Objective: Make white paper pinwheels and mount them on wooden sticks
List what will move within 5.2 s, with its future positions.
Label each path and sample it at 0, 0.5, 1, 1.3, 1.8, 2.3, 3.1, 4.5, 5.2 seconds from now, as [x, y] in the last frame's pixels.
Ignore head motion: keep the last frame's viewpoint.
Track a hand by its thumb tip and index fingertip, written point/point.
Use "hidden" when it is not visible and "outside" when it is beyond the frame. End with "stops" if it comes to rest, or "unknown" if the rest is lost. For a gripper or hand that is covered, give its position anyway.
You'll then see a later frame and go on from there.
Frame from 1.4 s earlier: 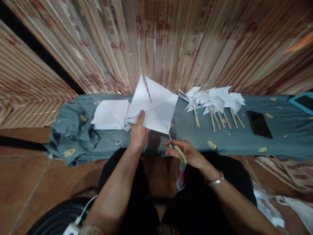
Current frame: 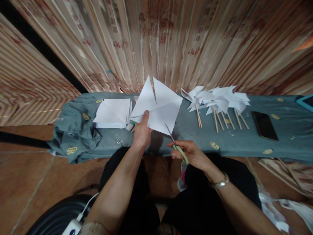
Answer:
white paper square with diagonal slits: [157, 108] [161, 109] [161, 108] [163, 110] [166, 111] [168, 112] [159, 109] [170, 119] [153, 106]
green-handled scissors: [176, 146] [177, 145] [177, 144] [177, 142] [179, 142] [179, 141] [176, 143] [199, 122] [174, 147]
left hand: [149, 110]/[143, 105] [151, 111]/[147, 105] [153, 111]/[148, 106] [155, 113]/[151, 107] [158, 113]/[153, 108] [160, 114]/[156, 109] [152, 111]/[148, 105] [175, 127]/[169, 122] [160, 118]/[148, 107]
right hand: [170, 155]/[167, 149] [170, 153]/[169, 148] [170, 151]/[168, 148] [169, 151]/[168, 146] [170, 150]/[169, 146] [170, 148]/[170, 148] [171, 154]/[171, 150] [187, 123]/[189, 122] [167, 154]/[167, 154]

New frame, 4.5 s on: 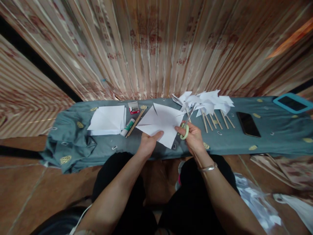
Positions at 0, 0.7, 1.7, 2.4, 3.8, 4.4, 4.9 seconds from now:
white paper square with diagonal slits: [161, 123] [145, 112] [148, 114] [148, 114] [152, 116] [154, 117] [157, 119]
green-handled scissors: [186, 125] [166, 149] [166, 148] [165, 147] [165, 145] stops
left hand: [165, 131]/[160, 126] [151, 123]/[141, 113] [152, 126]/[148, 119] [151, 125]/[148, 119] [155, 128]/[152, 123] [157, 130]/[153, 124] [158, 131]/[155, 126]
right hand: [175, 126]/[178, 125] [159, 156]/[160, 156] [158, 153]/[159, 153] [158, 154]/[159, 152] [157, 151]/[158, 151] stops

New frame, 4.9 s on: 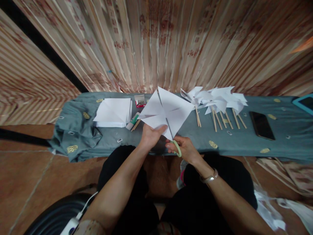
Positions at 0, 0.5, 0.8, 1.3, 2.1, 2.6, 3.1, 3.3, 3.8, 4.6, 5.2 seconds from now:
white paper square with diagonal slits: [165, 113] [166, 114] [165, 114] [147, 112] [164, 129] [158, 128] [159, 128] [158, 128] [157, 128] [158, 125] [159, 127]
green-handled scissors: [174, 140] [174, 140] [173, 139] [182, 144] [189, 124] stops
left hand: [166, 126]/[162, 121] [167, 127]/[163, 123] [165, 121]/[161, 119] [141, 114]/[138, 109] [163, 128]/[163, 125] [146, 127]/[140, 118] [129, 131]/[126, 122] [127, 137]/[128, 128] [148, 153]/[151, 155] [162, 141]/[163, 128] [169, 132]/[164, 118]
right hand: [165, 145]/[167, 147] [165, 145]/[168, 148] [165, 145]/[166, 148] [175, 147]/[178, 141] [192, 126]/[194, 125] [169, 127]/[167, 122] [165, 130]/[160, 125] [165, 130]/[161, 125] [157, 133]/[153, 135] [167, 129]/[164, 130] [180, 135]/[176, 134]

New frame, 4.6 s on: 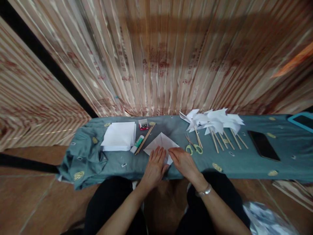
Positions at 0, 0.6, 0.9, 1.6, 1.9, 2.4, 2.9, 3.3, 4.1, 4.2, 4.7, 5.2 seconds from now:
left hand: [166, 164]/[166, 151] [173, 154]/[167, 140] [172, 154]/[167, 140] [167, 162]/[168, 153] [167, 162]/[167, 153] [167, 163]/[168, 154] [167, 163]/[168, 154] [167, 162]/[167, 154] [167, 162]/[168, 153] [167, 162]/[168, 153] [168, 163]/[168, 154] [162, 157]/[165, 147]
right hand: [171, 152]/[167, 153] [183, 158]/[179, 157] [188, 161]/[184, 160] [169, 140]/[165, 139] [161, 140]/[162, 140] [161, 137]/[161, 137] [160, 133]/[161, 133] [161, 129]/[163, 130] [173, 147]/[174, 143] [175, 147]/[174, 143] [182, 147]/[177, 143] [168, 156]/[167, 150]

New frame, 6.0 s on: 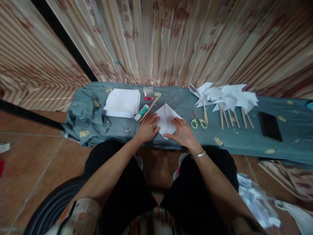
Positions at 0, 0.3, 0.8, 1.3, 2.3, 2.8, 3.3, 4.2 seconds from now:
left hand: [159, 128]/[159, 119] [161, 132]/[159, 119] [157, 135]/[153, 123] [155, 133]/[153, 120] [185, 135]/[188, 124] [190, 136]/[194, 125] [189, 142]/[194, 137] [140, 117]/[138, 112]

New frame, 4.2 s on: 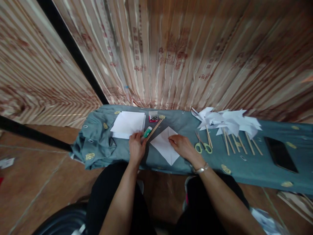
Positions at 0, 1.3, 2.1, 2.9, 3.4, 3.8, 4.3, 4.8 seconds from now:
green and white glue stick: [147, 133] [192, 132] [182, 136] [178, 136] [177, 136] [176, 136] [174, 137] [175, 139]
white glue stick cap: [142, 139] [150, 135] [149, 133] stops
left hand: [146, 139]/[144, 133] [156, 136]/[154, 132] [173, 159]/[175, 150] stops
right hand: [170, 140]/[168, 142] [194, 129]/[193, 132] [175, 139]/[178, 138] [172, 141]/[175, 139] [171, 142]/[174, 139] [171, 142]/[173, 138] [170, 142]/[172, 139] [170, 144]/[172, 141]

